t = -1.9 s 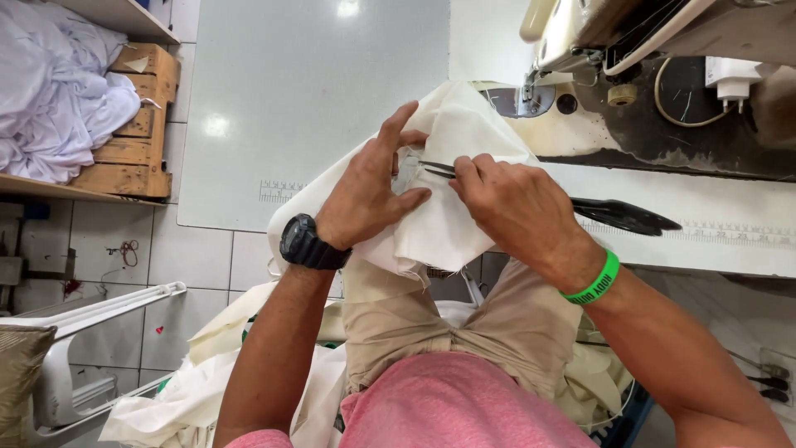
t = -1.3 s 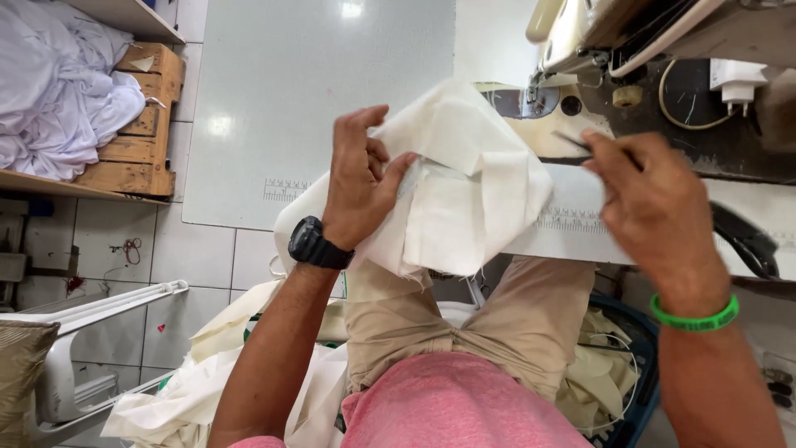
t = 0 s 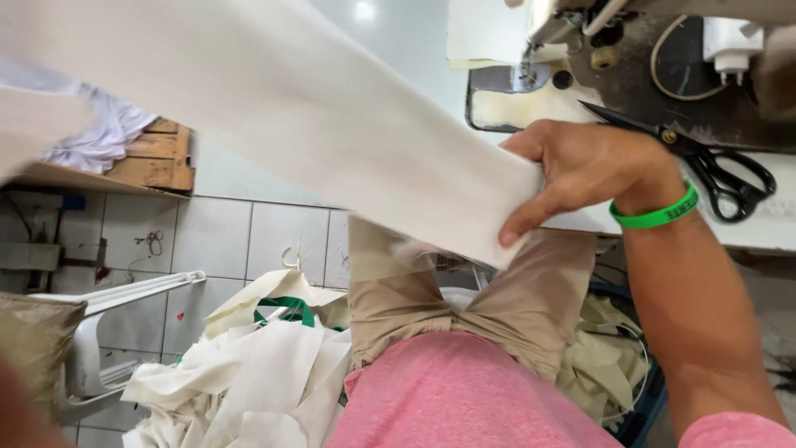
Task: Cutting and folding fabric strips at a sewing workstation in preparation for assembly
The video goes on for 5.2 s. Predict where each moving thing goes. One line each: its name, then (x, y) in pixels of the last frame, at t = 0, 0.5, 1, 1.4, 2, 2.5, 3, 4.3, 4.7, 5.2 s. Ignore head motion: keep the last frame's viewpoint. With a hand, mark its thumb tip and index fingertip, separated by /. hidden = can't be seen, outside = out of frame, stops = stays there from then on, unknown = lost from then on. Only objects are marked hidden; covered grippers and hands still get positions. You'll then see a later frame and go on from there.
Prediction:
black tailor's scissors: (690, 149) (690, 149) (690, 149) (690, 149) (690, 149) (690, 149) (690, 149) (690, 149) (692, 138) (686, 204)
long cream fabric strip: (274, 112) (349, 69) (398, 120) (480, 121) (459, 173) (481, 170) (562, 137) (394, 131) (364, 146) (373, 147)
right hand: (506, 237)/(493, 214) (595, 178)/(591, 163) (668, 234)/(672, 211) (684, 146)/(692, 165) (680, 274)/(710, 274) (752, 294)/(785, 288) outside (565, 187)/(574, 172) (729, 204)/(730, 151) (688, 275)/(704, 219)

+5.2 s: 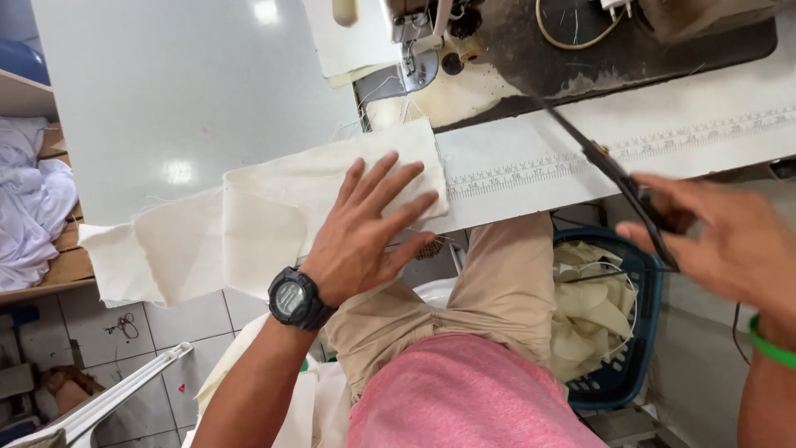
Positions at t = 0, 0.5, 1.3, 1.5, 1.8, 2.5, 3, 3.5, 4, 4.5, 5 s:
black tailor's scissors: (609, 168) (534, 309) (507, 282) (510, 287) (509, 286) (513, 293) (514, 281) (512, 274) (519, 285) (515, 271) (518, 269)
long cream fabric strip: (261, 218) (279, 218) (273, 222) (274, 224) (275, 227) (277, 226) (277, 231) (275, 234) stops
left hand: (429, 229)/(430, 193) (434, 231)/(445, 218) (455, 220)/(464, 213) (457, 221)/(464, 214) (457, 223)/(467, 216) (461, 219)/(469, 214) (465, 231)/(472, 223) (466, 238)/(474, 231) (465, 237)/(474, 229) (469, 243)/(478, 236) (468, 245)/(479, 238)
right hand: (631, 239)/(632, 175) (540, 386)/(555, 347) (490, 350)/(517, 315) (495, 354)/(520, 319) (494, 352)/(521, 318) (499, 368)/(526, 334) (504, 356)/(529, 323) (503, 338)/(521, 312) (511, 354)/(534, 330) (506, 335)/(529, 313) (507, 337)/(530, 314)

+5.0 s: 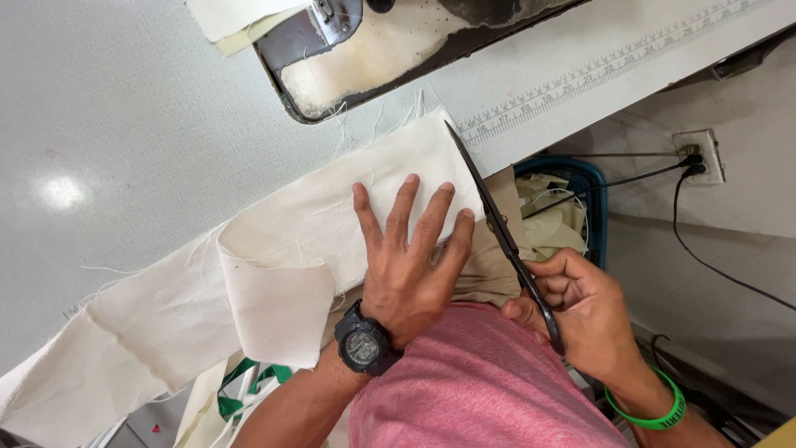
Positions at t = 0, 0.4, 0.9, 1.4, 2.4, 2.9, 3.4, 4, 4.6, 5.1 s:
black tailor's scissors: (502, 234) (493, 214) (495, 217) (505, 220) (524, 0) (538, 6) stops
long cream fabric strip: (220, 280) (219, 285) (220, 287) (221, 298) (100, 337) (22, 428) (79, 357) (90, 349) (94, 333) (140, 272)
shorter cream fabric strip: hidden hidden hidden hidden (307, 158) (276, 185) (312, 161) (306, 199) (326, 215) (346, 199)
left hand: (453, 229)/(465, 218) (461, 240)/(471, 228) (458, 244)/(470, 228) (446, 246)/(468, 231) (284, 161)/(211, 111) (168, 261)/(118, 257) (240, 248)/(226, 248) (257, 220)/(242, 185) (249, 168)/(238, 157) (309, 161)/(308, 156)
right hand: (508, 310)/(525, 279) (498, 285)/(515, 255) (502, 284)/(518, 258) (522, 284)/(536, 262) (564, 69)/(555, 27) (401, 118)/(408, 96) (385, 138)/(409, 86) (359, 110)/(378, 60) (407, 121)/(400, 116) (375, 138)/(340, 95)

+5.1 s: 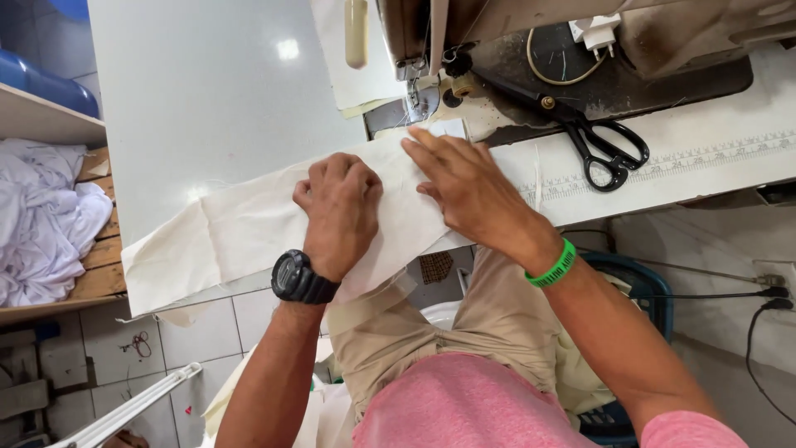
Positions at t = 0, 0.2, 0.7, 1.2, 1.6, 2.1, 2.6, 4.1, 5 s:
long cream fabric strip: (255, 228) (255, 217) (289, 210) (247, 203) (219, 199) (210, 188) (210, 188) (161, 192) (232, 173)
shorter cream fabric strip: (392, 224) (392, 233) (445, 286) (387, 260) (377, 219) (365, 202) (375, 220) (317, 181) (324, 212)
left hand: (376, 195)/(376, 191) (373, 185)/(379, 161) (441, 178)/(379, 138) (360, 181)/(369, 164) (370, 210)/(363, 199) (335, 194)/(325, 159) (345, 203)/(350, 174) (238, 96)/(202, 82) (367, 142)/(368, 119)
right hand: (420, 184)/(403, 152) (424, 188)/(412, 182) (503, 263)/(496, 261) (400, 197)/(406, 185) (406, 153)/(414, 139) (438, 182)/(436, 156) (429, 210)/(440, 162) (393, 198)/(402, 181) (415, 166)/(418, 170)

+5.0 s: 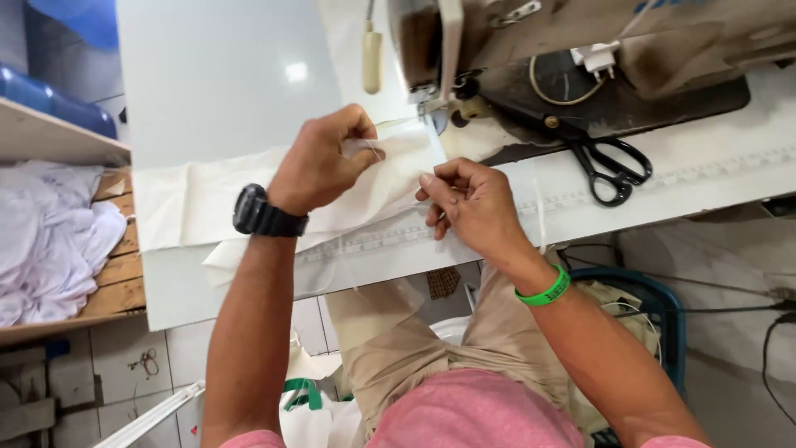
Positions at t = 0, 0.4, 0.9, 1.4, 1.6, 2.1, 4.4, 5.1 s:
long cream fabric strip: (255, 187) (289, 169) (298, 190) (306, 195) (303, 194) (301, 193) (279, 186) (285, 183)
shorter cream fabric strip: (336, 224) (245, 253) (255, 263) (255, 271) (256, 270) (256, 269) (244, 250) (246, 250)
left hand: (377, 157)/(378, 135) (388, 136)/(393, 131) (404, 144)/(401, 146) (404, 141)/(402, 144) (403, 148)/(414, 139) (400, 150)/(417, 137) (439, 158)/(412, 122) (425, 197)/(426, 193)
right hand: (424, 180)/(426, 183) (422, 188)/(426, 188) (445, 186)/(443, 185) (454, 193)/(443, 177) (450, 195)/(442, 176) (442, 192)/(440, 176) unknown

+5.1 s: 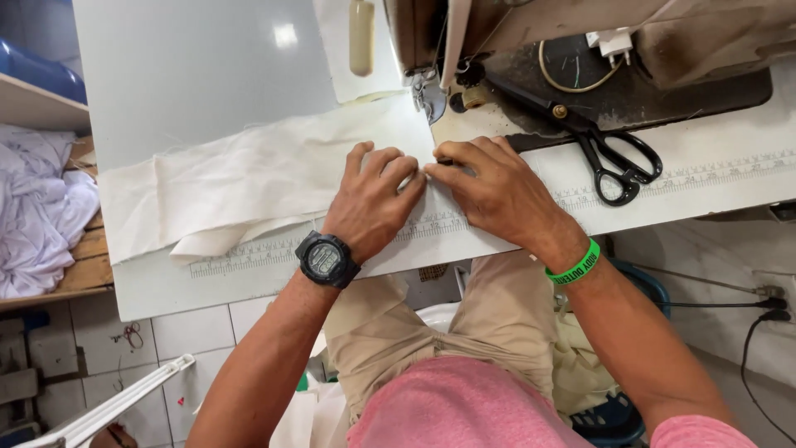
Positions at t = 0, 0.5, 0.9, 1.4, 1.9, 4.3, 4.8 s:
long cream fabric strip: (261, 174) (259, 173) (252, 167) (240, 134) (234, 117) hidden hidden
shorter cream fabric strip: (221, 241) (218, 238) (213, 233) (202, 193) (195, 181) hidden hidden
left hand: (420, 187)/(421, 182) (421, 165)/(416, 158) (423, 166)/(418, 147) (411, 133)/(406, 117) (408, 104)/(401, 93) outside outside
right hand: (451, 177)/(430, 169) (446, 189)/(433, 178) (438, 186)/(429, 172) (438, 157)/(427, 140) (548, 133)/(565, 99) (512, 408)/(450, 366) (355, 434)/(363, 425)

